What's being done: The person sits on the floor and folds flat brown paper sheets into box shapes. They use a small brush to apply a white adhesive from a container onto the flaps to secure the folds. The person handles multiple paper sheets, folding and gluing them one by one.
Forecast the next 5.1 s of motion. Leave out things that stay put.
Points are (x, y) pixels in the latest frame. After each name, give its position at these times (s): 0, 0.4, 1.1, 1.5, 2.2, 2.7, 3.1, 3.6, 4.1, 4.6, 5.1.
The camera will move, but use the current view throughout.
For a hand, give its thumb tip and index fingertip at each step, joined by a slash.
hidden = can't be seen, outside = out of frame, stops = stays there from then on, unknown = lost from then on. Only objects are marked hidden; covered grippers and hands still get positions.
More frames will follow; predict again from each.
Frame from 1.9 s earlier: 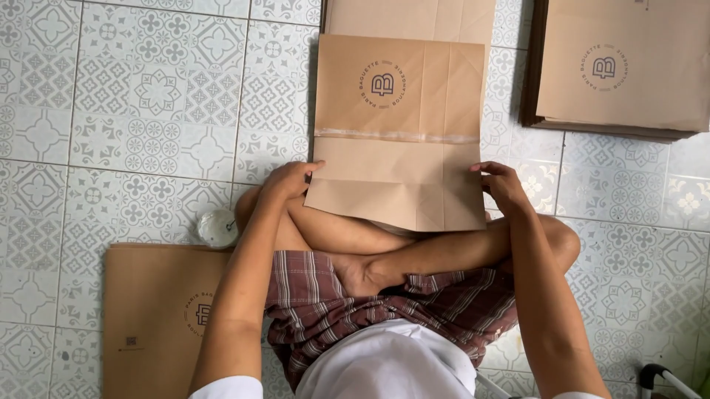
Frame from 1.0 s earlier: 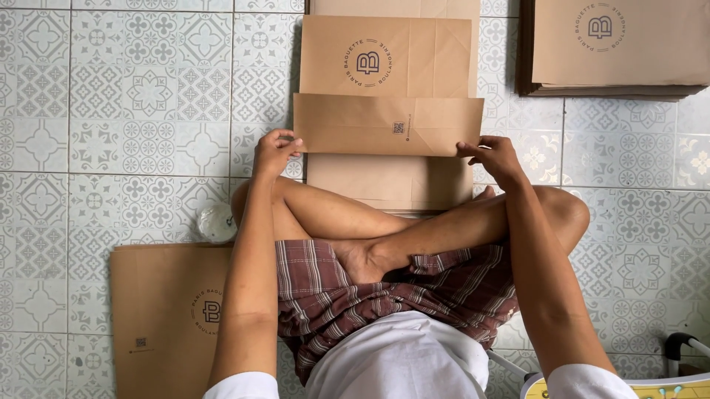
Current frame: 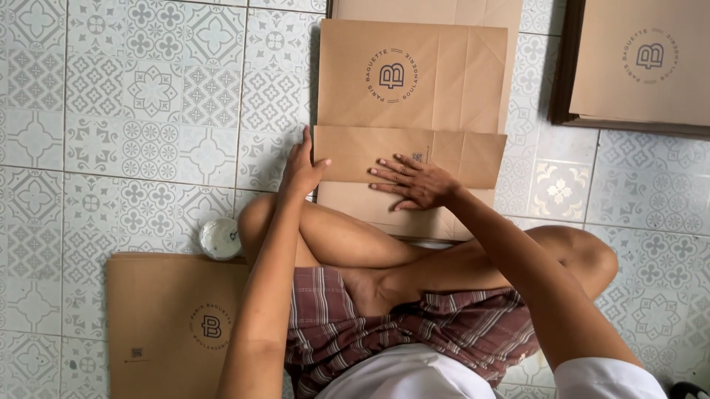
left hand: (325, 157)/(306, 128) (322, 147)/(313, 131) (327, 134)/(318, 124) (321, 129)/(314, 122) (322, 129)/(315, 118) (328, 131)/(322, 121) (328, 127)/(320, 122) (327, 127)/(318, 121) (326, 132)/(318, 126) stops
right hand: (393, 215)/(370, 187) (392, 210)/(368, 181) (458, 143)/(479, 113) (489, 143)/(501, 135) (491, 134)/(503, 127) (494, 132)/(499, 132) (496, 132)/(499, 134) (496, 130)/(499, 132) (401, 190)/(393, 155) (401, 189)/(393, 156) (403, 180)/(399, 148)

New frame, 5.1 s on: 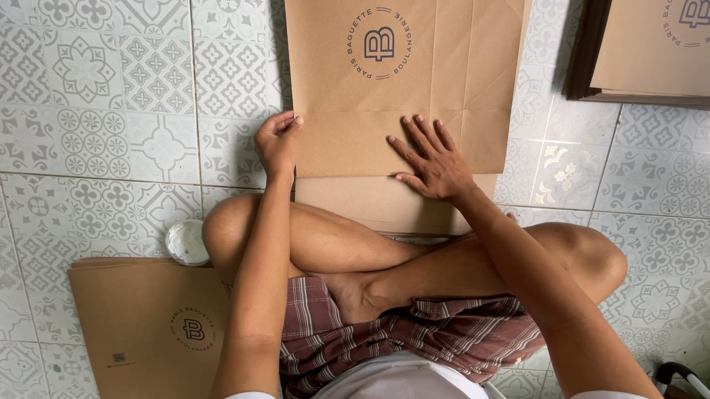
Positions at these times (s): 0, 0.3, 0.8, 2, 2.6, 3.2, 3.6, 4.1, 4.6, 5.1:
brown paper bag sheet with logo: (403, 73) (402, 73) (402, 73) (406, 70) (407, 69) (404, 70) (402, 69) (403, 64) (407, 64) (407, 90)
left hand: (303, 118)/(294, 112) (301, 119)/(293, 112) (363, 139)/(372, 113) (282, 119)/(263, 90) (306, 118)/(294, 106) (302, 111)/(297, 109) (302, 111)/(297, 109) (291, 103)/(292, 99) (300, 114)/(291, 100) (305, 148)/(288, 126)
right hand: (394, 177)/(388, 138) (391, 178)/(393, 128) (390, 179)/(404, 120) (389, 179)/(407, 117) (392, 180)/(407, 118) (334, 162)/(345, 111) (431, 141)/(449, 98) (507, 115)/(524, 102) (512, 118)/(520, 116) (508, 161)/(519, 152)

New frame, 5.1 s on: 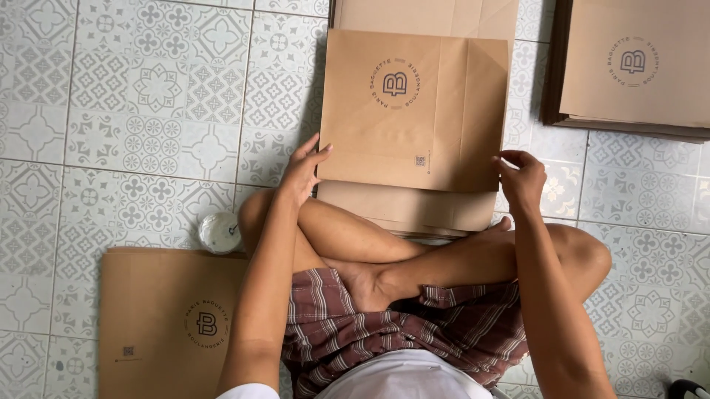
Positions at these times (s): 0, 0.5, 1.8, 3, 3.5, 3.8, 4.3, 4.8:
brown paper bag sheet with logo: (413, 110) (393, 123) (135, 338) (182, 344) (173, 348) (171, 339) stops
small white glue cup with brush: (220, 232) (220, 232) (220, 232) (220, 232) (233, 235) (203, 213) (194, 201) (194, 201)
left hand: (331, 148)/(315, 135) (378, 172)/(362, 169) outside outside outside outside (217, 230)/(217, 218) (347, 157)/(328, 144)
right hand: (495, 159)/(504, 154) (450, 193)/(461, 179) (191, 386)/(202, 359) (183, 300)/(172, 267) (251, 256)/(205, 223) (216, 236)/(176, 203) (232, 187)/(223, 154) (494, 183)/(520, 171)

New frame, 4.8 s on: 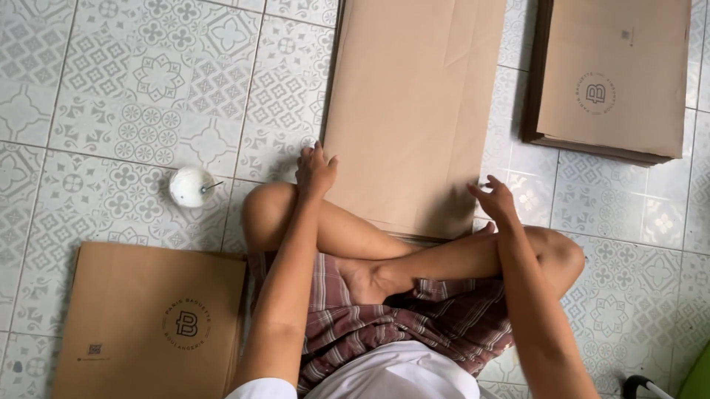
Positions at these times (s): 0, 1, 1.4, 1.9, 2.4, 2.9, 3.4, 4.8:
brown paper bag sheet with logo: (416, 78) (416, 78) (410, 66) (408, 66) (412, 56) (444, 60) (448, 152) (434, 187)
left hand: (337, 157)/(319, 144) (318, 162)/(311, 145) (317, 180)/(304, 161) (339, 73)/(320, 67) (320, 32)/(310, 16) (330, 26)/(320, 10) (311, 65)/(323, 56) (328, 75)/(330, 74)
right hand: (467, 186)/(489, 177) (469, 179)/(478, 169) (471, 185)/(473, 173) (472, 90)/(482, 97) (521, 81)/(527, 76) (589, 68)/(608, 52) (602, 121)/(590, 102) (384, 155)/(388, 88)

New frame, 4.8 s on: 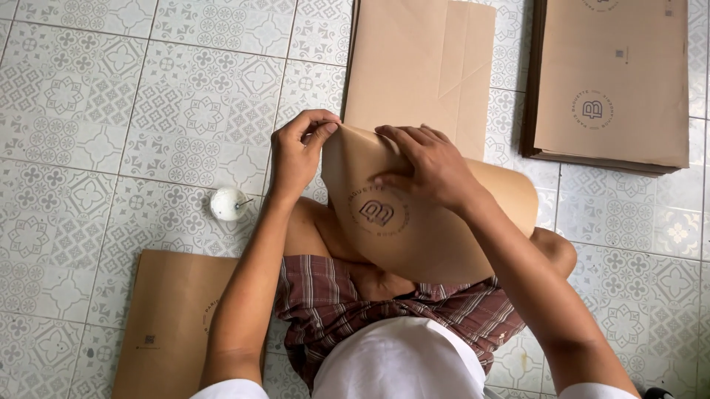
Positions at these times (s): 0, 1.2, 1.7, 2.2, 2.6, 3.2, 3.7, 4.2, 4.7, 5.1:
brown paper bag sheet with logo: (427, 205) (440, 189) (435, 176) (434, 182) (436, 187) (438, 190) (445, 194) (447, 193) (442, 190) (425, 169)
left hand: (333, 121)/(335, 121) (377, 132)/(373, 130) (396, 129)/(393, 126) (434, 133)/(430, 131) (446, 138)/(447, 135) (475, 145)/(476, 143) (496, 151)/(498, 144) (503, 148)/(503, 145) (484, 146)/(497, 145) (330, 123)/(338, 121)
right hand: (380, 181)/(382, 129) (398, 139)/(392, 133) (438, 134)/(436, 127) (450, 140)/(451, 134) (471, 148)/(476, 141) (491, 154)/(497, 148) (514, 153)/(516, 149) (534, 151)/(538, 147) (543, 151)/(548, 147) (548, 148)/(554, 146)

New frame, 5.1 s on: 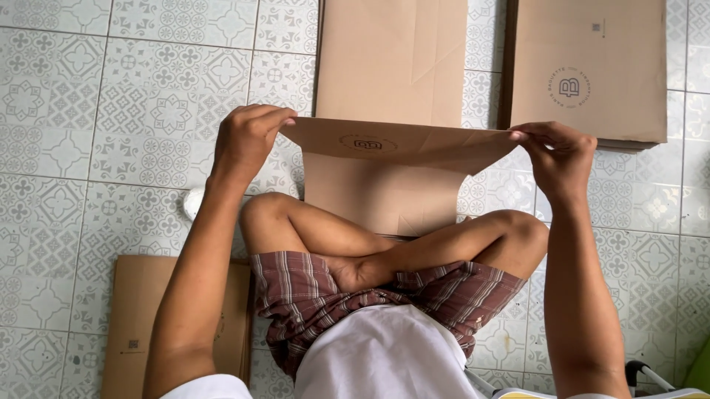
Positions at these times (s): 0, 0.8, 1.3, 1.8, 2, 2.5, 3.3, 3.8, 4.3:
brown paper bag sheet with logo: (390, 161) (373, 164) (386, 157) (386, 153) (386, 148) (389, 126) (383, 145) (384, 144) (389, 128)
left hand: (285, 119)/(293, 117) (290, 125)/(290, 120) (288, 109)/(288, 109) (276, 93)/(269, 92) (277, 83)/(272, 81) (276, 36)/(280, 38) (317, 185)/(304, 184) (303, 183)/(304, 173) (306, 173)/(319, 161)
right hand: (510, 133)/(516, 131) (364, 124)/(363, 124) (512, 108)/(507, 111) (523, 101)/(521, 105) (537, 95)/(527, 97) (533, 45)/(511, 38) (444, 205)/(453, 186) (461, 197)/(457, 174) (467, 183)/(460, 172)

